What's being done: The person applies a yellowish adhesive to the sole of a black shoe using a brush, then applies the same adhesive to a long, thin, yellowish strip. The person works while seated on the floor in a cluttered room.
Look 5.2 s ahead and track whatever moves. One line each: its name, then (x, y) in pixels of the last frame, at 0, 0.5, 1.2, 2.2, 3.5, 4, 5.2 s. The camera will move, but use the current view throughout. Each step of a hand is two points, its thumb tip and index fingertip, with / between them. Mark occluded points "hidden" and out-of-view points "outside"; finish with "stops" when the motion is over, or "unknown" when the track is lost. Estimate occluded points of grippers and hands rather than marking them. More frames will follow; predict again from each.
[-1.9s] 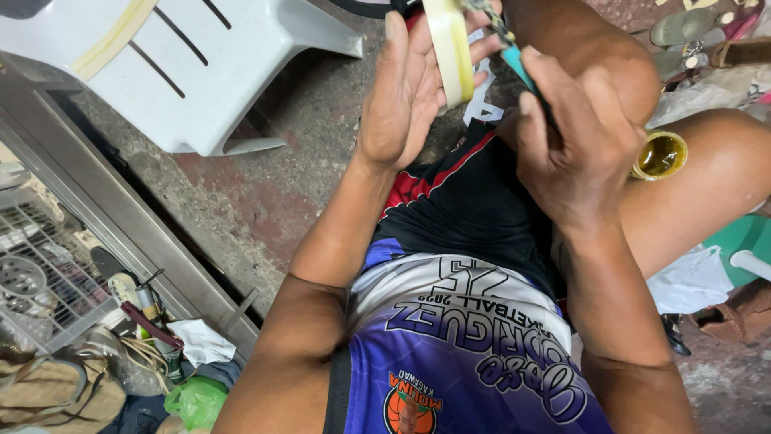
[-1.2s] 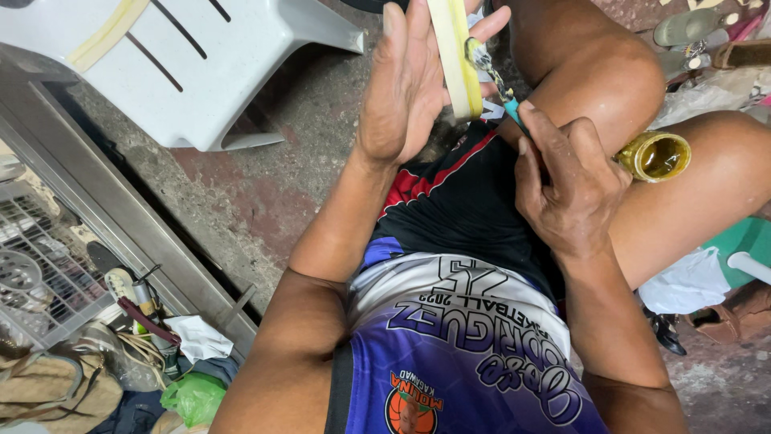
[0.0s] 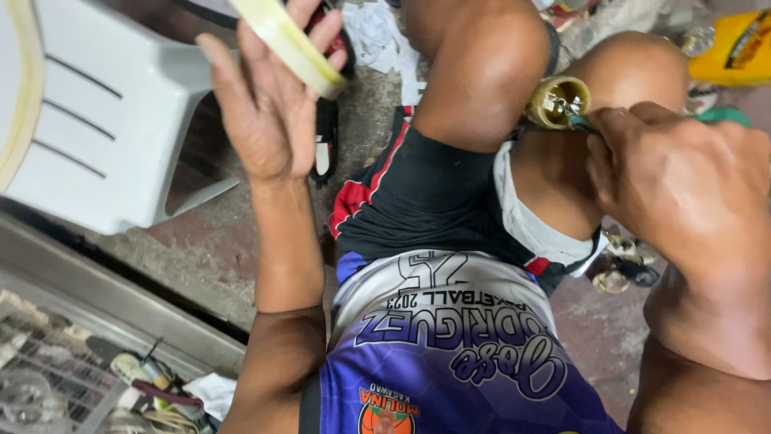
teal-handled toothbrush: (581, 122) (580, 105) (391, 87) (391, 82) (578, 107) (589, 106) (406, 80)
long yellowish rubber strip: (287, 40) (292, 52) (314, 51) (314, 48) (317, 61) (297, 45) (338, 63)
left hand: (202, 47)/outside (186, 53)/outside (222, 56)/outside (240, 43)/outside (220, 71)/(287, 2) (204, 79)/outside (238, 71)/outside
right hand: (609, 148)/(623, 133) (615, 132)/(609, 108) (421, 110)/(405, 76) (419, 103)/(407, 78) (604, 161)/(610, 117) (599, 128)/(614, 134) (442, 110)/(424, 78)

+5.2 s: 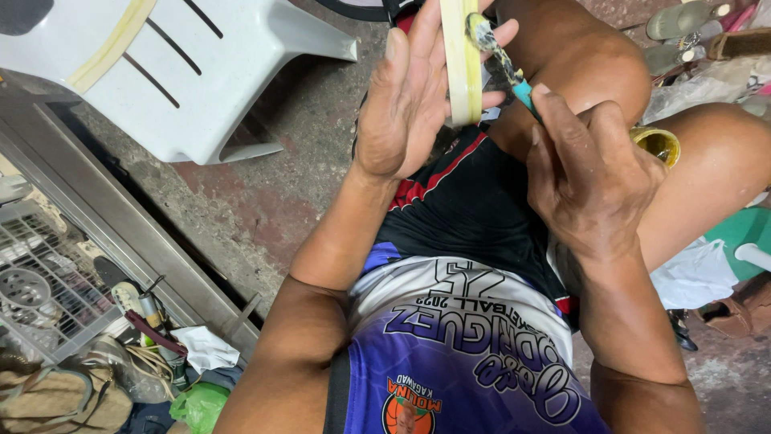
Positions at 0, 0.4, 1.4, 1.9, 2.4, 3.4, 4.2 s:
teal-handled toothbrush: (522, 90) (529, 61) (511, 60) (507, 77) (513, 58) (741, 64) (721, 176)
long yellowish rubber strip: (463, 58) (469, 61) (448, 54) (440, 50) (447, 48) (432, 52) (427, 36)
left hand: (380, 40)/outside (390, 59)/(455, 4) (418, 43)/(441, 0) (410, 39)/outside (413, 40)/outside (404, 57)/(424, 4) (402, 50)/(430, 2)
right hand: (543, 127)/(545, 92) (553, 107)/(555, 65) (538, 107)/(533, 65) (529, 117)/(532, 75) (539, 104)/(539, 58) (701, 162)/(718, 122) (720, 192)/(713, 166)

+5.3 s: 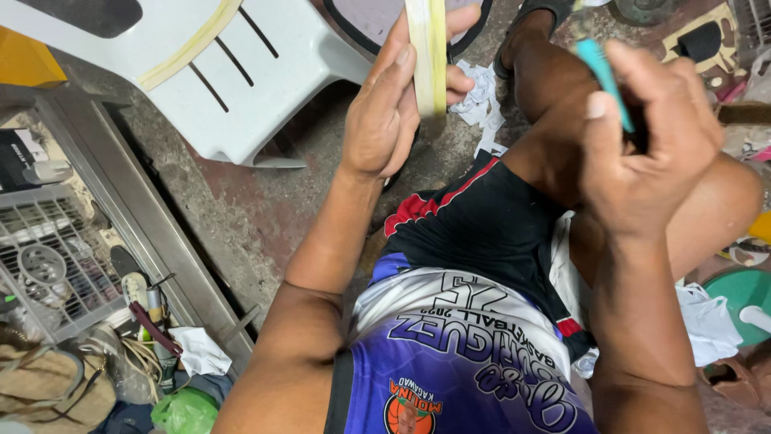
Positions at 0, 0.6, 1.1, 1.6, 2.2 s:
teal-handled toothbrush: (594, 60) (530, 99) (565, 88) (558, 94) (532, 98)
long yellowish rubber strip: (428, 51) (407, 52) (257, 46) (154, 42) (224, 108)
left hand: (401, 53)/(429, 6) (381, 38)/outside unknown
right hand: (603, 98)/(617, 61) (558, 132)/(559, 96) (578, 121)/(587, 90) (570, 121)/(575, 99) (545, 124)/(546, 100)

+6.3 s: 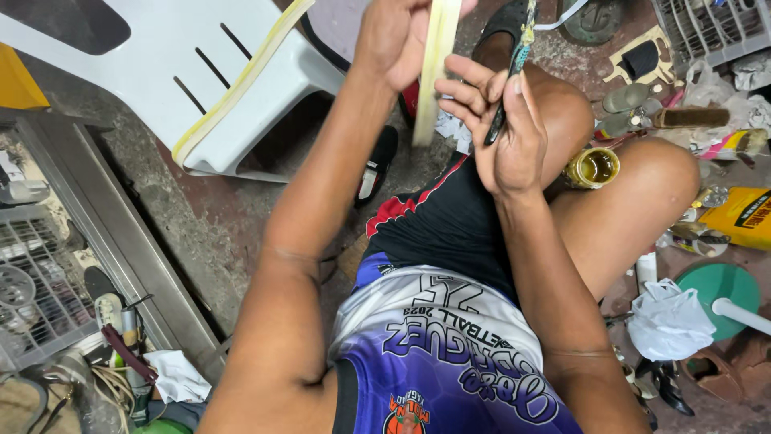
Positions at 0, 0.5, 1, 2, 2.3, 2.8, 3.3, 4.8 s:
teal-handled toothbrush: (519, 60) (603, 75) (676, 177) (672, 226) (641, 237) (588, 236) (595, 137) (551, 165)
long yellowish rubber strip: hidden (495, 57) (423, 65) (512, 112) (521, 107) (538, 95) (560, 93) (521, 91)
right hand: (521, 67)/(490, 86) (589, 97)/(567, 99) (707, 212)/(713, 196) (696, 242)/(694, 232) (662, 274)/(665, 247) (597, 270)/(617, 257) (598, 177)/(615, 152) (567, 212)/(574, 179)

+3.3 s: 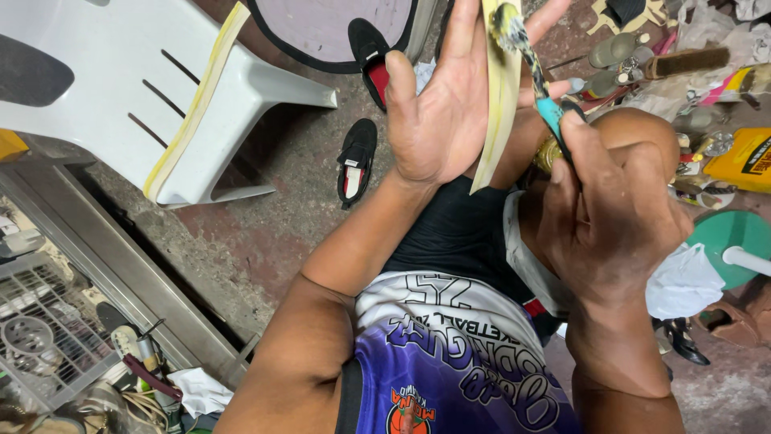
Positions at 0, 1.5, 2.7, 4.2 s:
teal-handled toothbrush: (548, 111) (512, 146) (625, 215) (520, 141)
long yellowish rubber strip: (502, 70) (472, 70) (468, 84) (498, 96)
left hand: (379, 67)/outside (345, 12)/outside (436, 42)/(445, 10) (465, 35)/(510, 11)
right hand: (559, 153)/(571, 124) (538, 192)/(538, 157) (655, 250)/(662, 224) (535, 176)/(536, 146)

